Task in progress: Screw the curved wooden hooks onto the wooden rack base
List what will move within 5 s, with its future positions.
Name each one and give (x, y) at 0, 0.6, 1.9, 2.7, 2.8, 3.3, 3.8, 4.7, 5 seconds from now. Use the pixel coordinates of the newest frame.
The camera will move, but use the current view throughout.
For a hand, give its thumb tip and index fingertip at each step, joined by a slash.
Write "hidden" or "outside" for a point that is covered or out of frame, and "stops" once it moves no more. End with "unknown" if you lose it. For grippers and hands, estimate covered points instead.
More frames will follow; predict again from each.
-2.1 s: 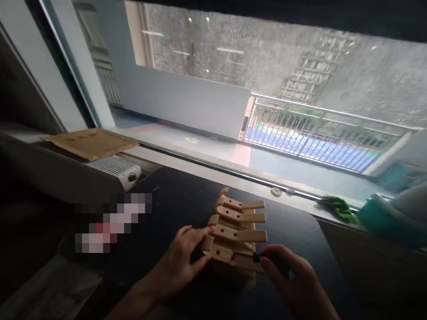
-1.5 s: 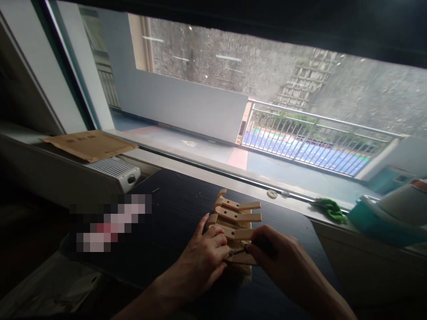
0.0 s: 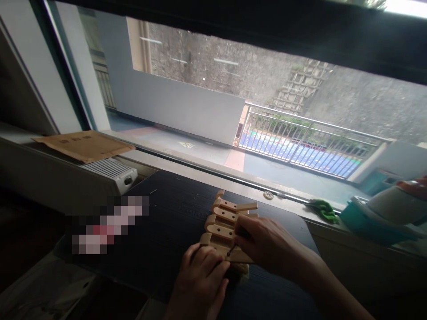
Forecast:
left hand: (222, 278)/(231, 268) (227, 255)/(233, 251) (225, 253)/(228, 254) stops

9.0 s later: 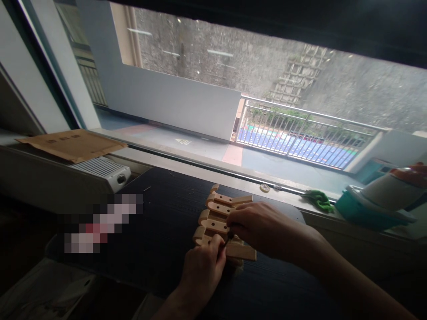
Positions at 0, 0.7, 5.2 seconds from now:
right hand: (233, 228)/(239, 238) (231, 226)/(235, 233) (230, 219)/(228, 220)

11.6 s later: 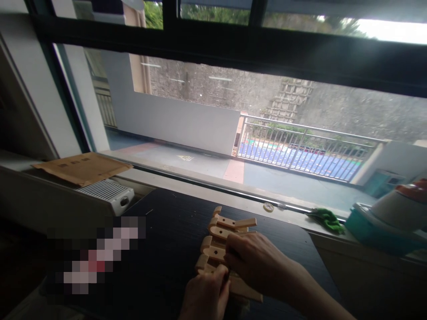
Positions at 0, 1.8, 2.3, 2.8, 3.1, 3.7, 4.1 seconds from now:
right hand: (230, 253)/(233, 258) (230, 259)/(234, 266) (236, 263)/(239, 272) (232, 258)/(234, 264) (229, 259)/(236, 266) stops

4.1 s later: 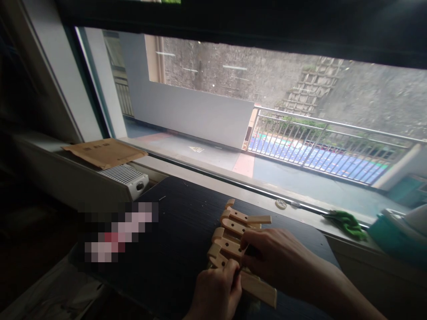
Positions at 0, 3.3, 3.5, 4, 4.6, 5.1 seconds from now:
right hand: (242, 254)/(253, 261) (252, 261)/(253, 265) (249, 272)/(245, 268) (249, 262)/(248, 261) (251, 264)/(253, 267) (245, 256)/(245, 259)

